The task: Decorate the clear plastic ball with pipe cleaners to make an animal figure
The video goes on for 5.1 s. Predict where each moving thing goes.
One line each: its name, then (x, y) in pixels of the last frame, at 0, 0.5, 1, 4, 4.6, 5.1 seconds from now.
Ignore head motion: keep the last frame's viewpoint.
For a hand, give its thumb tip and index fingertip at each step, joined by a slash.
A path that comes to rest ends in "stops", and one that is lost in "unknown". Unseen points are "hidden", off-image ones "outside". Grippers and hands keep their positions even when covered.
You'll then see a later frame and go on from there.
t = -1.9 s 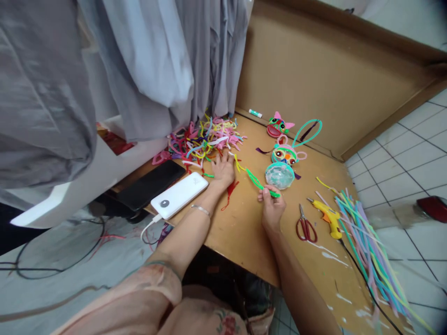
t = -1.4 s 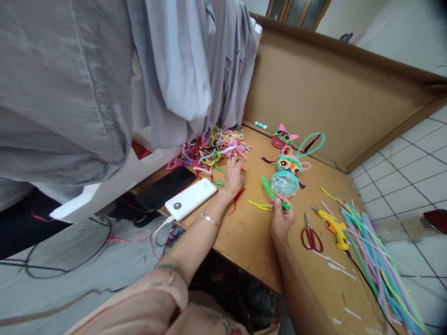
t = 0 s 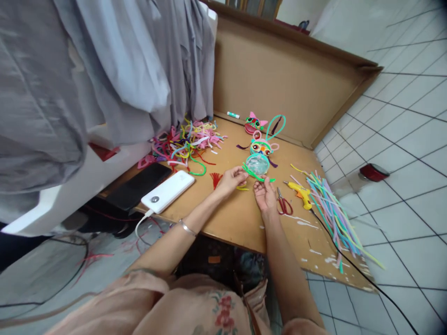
bright green pipe cleaner: (257, 177) (268, 168) (268, 165) (273, 152) (246, 160) (217, 144)
left hand: (249, 177)/(247, 174) (256, 165)/(251, 168) (250, 163)/(243, 168) unknown
right hand: (266, 176)/(263, 179) (272, 175)/(267, 179) (265, 176)/(264, 176) (258, 179)/(248, 185) (244, 186)/(240, 193) (242, 188)/(237, 189)

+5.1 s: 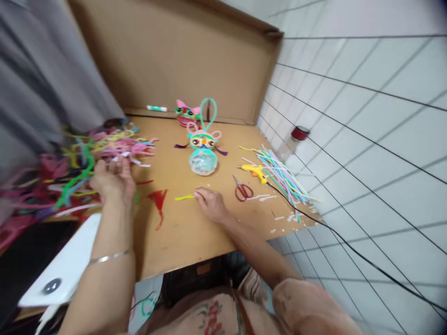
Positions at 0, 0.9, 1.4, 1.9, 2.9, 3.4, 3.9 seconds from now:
right hand: (196, 194)/(191, 197) (299, 179)/(296, 173) (290, 177)/(289, 176) (290, 172)/(291, 171) (291, 165)/(291, 161) (292, 174)/(292, 173) (289, 184)/(291, 181)

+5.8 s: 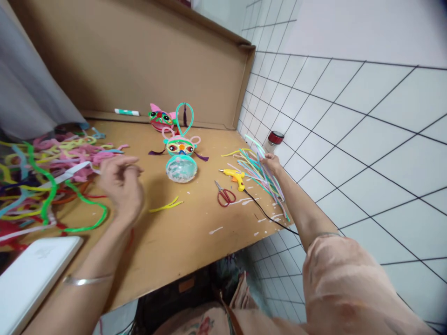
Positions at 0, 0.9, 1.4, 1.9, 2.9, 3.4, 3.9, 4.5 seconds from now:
bunch of mostly lilac pipe cleaners: (261, 156) (255, 151) (247, 134) (237, 110) (153, 201) (142, 212) (121, 223) (120, 216)
pale green pipe cleaner: hidden hidden hidden hidden hidden (115, 187) (119, 226) (69, 243)
left hand: (133, 165)/(138, 158) (252, 144)/(250, 149) (241, 115)/(241, 122) (219, 76)/(222, 88) (117, 154)/(122, 167) (111, 157)/(118, 170) (134, 173)/(127, 172) (92, 159)/(99, 149)

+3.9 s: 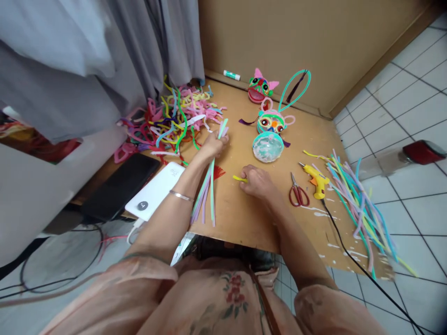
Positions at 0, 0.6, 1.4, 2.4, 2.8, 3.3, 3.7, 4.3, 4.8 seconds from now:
short yellow pipe cleaner: (240, 179) hidden hidden (214, 132) stops
bunch of mostly lilac pipe cleaners: (210, 177) (214, 173) (208, 181) (206, 162) stops
pale green pipe cleaner: (212, 181) (190, 181) (216, 182) (221, 161) (221, 161) (223, 153) (225, 146) (227, 138) (236, 128)
left hand: (229, 139)/(225, 137) (211, 117)/(219, 110) (236, 142)/(232, 138) (247, 154)/(245, 141) (247, 161)/(247, 142) (235, 149)/(240, 142) (216, 144)/(220, 141) (218, 137)/(219, 137) (229, 132)/(231, 129)
right hand: (244, 183)/(242, 179) (219, 175)/(214, 171) (251, 162)/(242, 159) (274, 167)/(263, 160) (281, 176)/(281, 167) (297, 177)/(294, 177) (247, 166)/(243, 165) (257, 167)/(250, 161) (259, 168)/(257, 153)

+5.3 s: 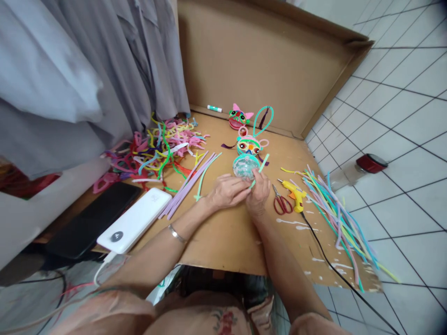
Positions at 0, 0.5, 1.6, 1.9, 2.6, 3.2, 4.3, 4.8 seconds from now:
pale green pipe cleaner: (253, 182) (262, 209) (249, 208) (250, 210) (249, 204) (247, 203) (241, 192) (248, 169)
left hand: (248, 191)/(249, 188) (238, 176)/(228, 157) (240, 182)/(233, 161) (241, 184)/(233, 163) (244, 182)/(238, 158) (241, 180)/(237, 156) (228, 167)/(231, 165) (241, 178)/(240, 174)
right hand: (250, 181)/(250, 170) (266, 175)/(268, 163) (259, 177)/(259, 169) (256, 177)/(257, 169) (257, 176)/(260, 168) (262, 178)/(261, 168) (267, 177)/(263, 167) (271, 175)/(267, 170)

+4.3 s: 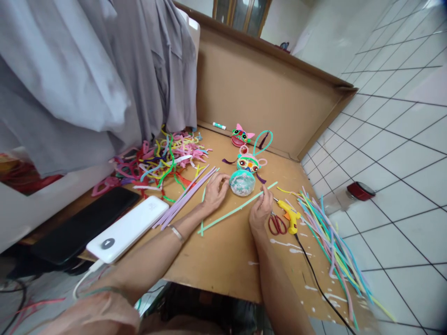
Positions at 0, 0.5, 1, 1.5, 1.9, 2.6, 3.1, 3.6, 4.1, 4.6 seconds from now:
pale green pipe cleaner: (237, 208) (247, 186) (239, 184) (238, 181) (239, 177) (242, 172) stops
left hand: (227, 182)/(230, 180) (238, 194)/(238, 190) (234, 186)/(233, 184) (233, 183)/(229, 183) (226, 179)/(226, 179) (229, 184)/(230, 184) (230, 184)/(231, 184) (228, 185)/(230, 186) (228, 183)/(228, 184) (228, 183)/(226, 183)
right hand: (263, 196)/(260, 185) (268, 194)/(264, 188) (261, 194)/(257, 190) (264, 191)/(262, 192) (265, 192)/(262, 194) (257, 190)/(255, 188) (258, 190)/(254, 184) (257, 191)/(253, 186) stops

